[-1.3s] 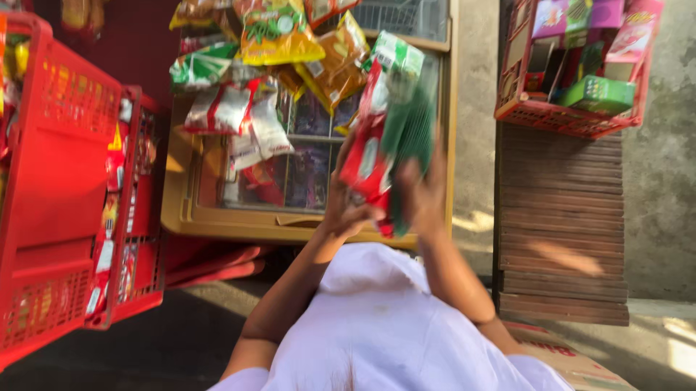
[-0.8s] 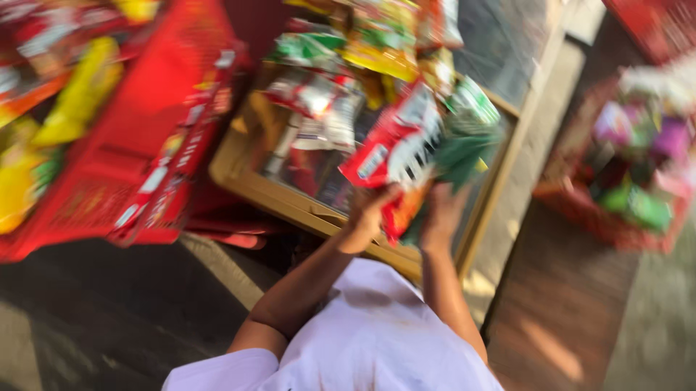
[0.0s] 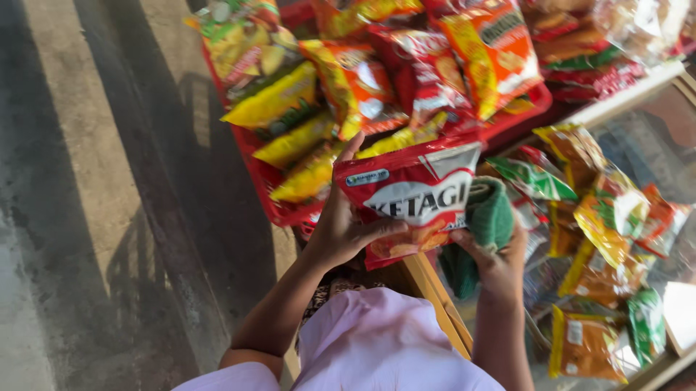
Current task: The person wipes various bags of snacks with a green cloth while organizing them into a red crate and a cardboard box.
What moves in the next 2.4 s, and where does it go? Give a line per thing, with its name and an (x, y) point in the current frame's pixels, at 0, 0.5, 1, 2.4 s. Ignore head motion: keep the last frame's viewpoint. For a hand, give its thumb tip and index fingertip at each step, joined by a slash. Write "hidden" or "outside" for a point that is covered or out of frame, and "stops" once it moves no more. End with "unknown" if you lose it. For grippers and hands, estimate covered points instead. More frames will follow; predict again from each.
green cloth: (484, 226) (433, 9) outside outside
red Ketagi snack bag: (411, 202) outside (330, 17) hidden
left hand: (405, 228)/(359, 137) (274, 76)/(229, 20) (307, 91)/(275, 39) (586, 353)/(590, 309)
right hand: (452, 235)/(471, 200) outside (358, 0)/outside outside

